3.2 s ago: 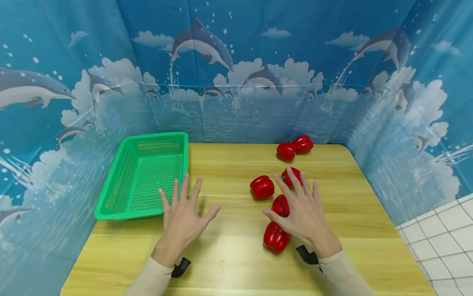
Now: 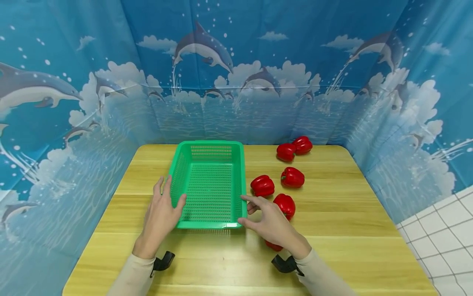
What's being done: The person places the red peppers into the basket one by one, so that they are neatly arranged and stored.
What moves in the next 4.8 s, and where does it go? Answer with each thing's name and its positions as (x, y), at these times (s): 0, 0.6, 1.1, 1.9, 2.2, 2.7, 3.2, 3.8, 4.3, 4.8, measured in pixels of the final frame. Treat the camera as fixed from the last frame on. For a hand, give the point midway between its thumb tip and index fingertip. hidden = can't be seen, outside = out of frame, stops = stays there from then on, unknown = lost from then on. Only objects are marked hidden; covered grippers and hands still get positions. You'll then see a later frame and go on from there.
red bell pepper: (274, 243) (274, 243) (274, 243) (273, 234) (269, 218) (260, 184) (238, 160) (215, 156) (203, 160) (196, 163)
right hand: (246, 208) (270, 217) (278, 236) (277, 232) (273, 217) (264, 179) (241, 156) (221, 153) (210, 159) (203, 160)

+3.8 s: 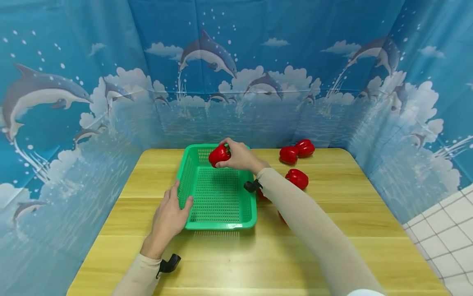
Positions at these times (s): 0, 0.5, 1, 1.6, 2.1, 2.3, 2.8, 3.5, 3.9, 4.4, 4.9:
red bell pepper: (220, 156) (208, 162) (200, 165) stops
right hand: (225, 155) (214, 161) (207, 163) (215, 161) (240, 166) (252, 170) (271, 182) (273, 185) stops

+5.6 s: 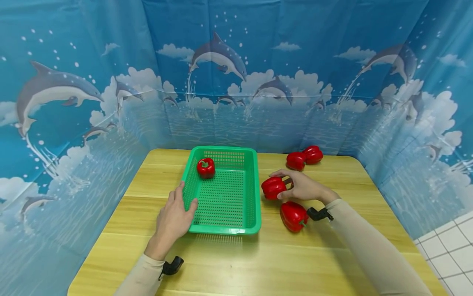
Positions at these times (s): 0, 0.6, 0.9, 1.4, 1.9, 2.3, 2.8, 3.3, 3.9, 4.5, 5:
red bell pepper: (273, 187) (272, 180) (271, 175) (259, 167) (242, 164) (233, 163) (227, 163) (224, 165) stops
right hand: (281, 186) (281, 179) (279, 174) (266, 165) (248, 162) (238, 162) (233, 161) (230, 164) (232, 165) (238, 163) (247, 166)

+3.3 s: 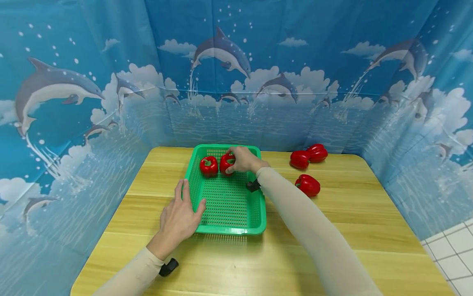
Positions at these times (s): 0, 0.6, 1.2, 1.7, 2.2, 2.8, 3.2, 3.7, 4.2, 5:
red bell pepper: (300, 219) (300, 219) (300, 219) (300, 219) (300, 219) (300, 219) (300, 219) (302, 216) (300, 215) (297, 209)
right hand: (233, 163) (235, 163) (241, 162) (251, 165) (266, 176) (285, 198) (294, 211) (297, 216) (297, 215) (294, 209)

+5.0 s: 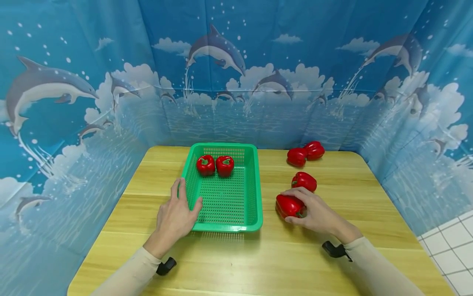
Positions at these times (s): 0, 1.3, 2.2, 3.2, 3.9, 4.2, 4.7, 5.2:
red bell pepper: (290, 206) (287, 200) (281, 192) (273, 179) (255, 171) (246, 169) (231, 168) (217, 166)
right hand: (290, 206) (288, 201) (284, 193) (280, 179) (262, 176) (255, 173) (242, 168) (227, 167)

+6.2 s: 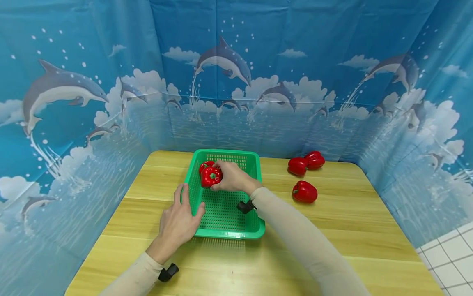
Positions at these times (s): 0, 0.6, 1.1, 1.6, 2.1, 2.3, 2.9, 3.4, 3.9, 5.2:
red bell pepper: (211, 176) (209, 180) (207, 183) stops
right hand: (218, 178) (216, 183) (215, 184) (215, 184) (219, 181) (221, 180) (230, 178) (246, 177) (264, 178) (301, 189)

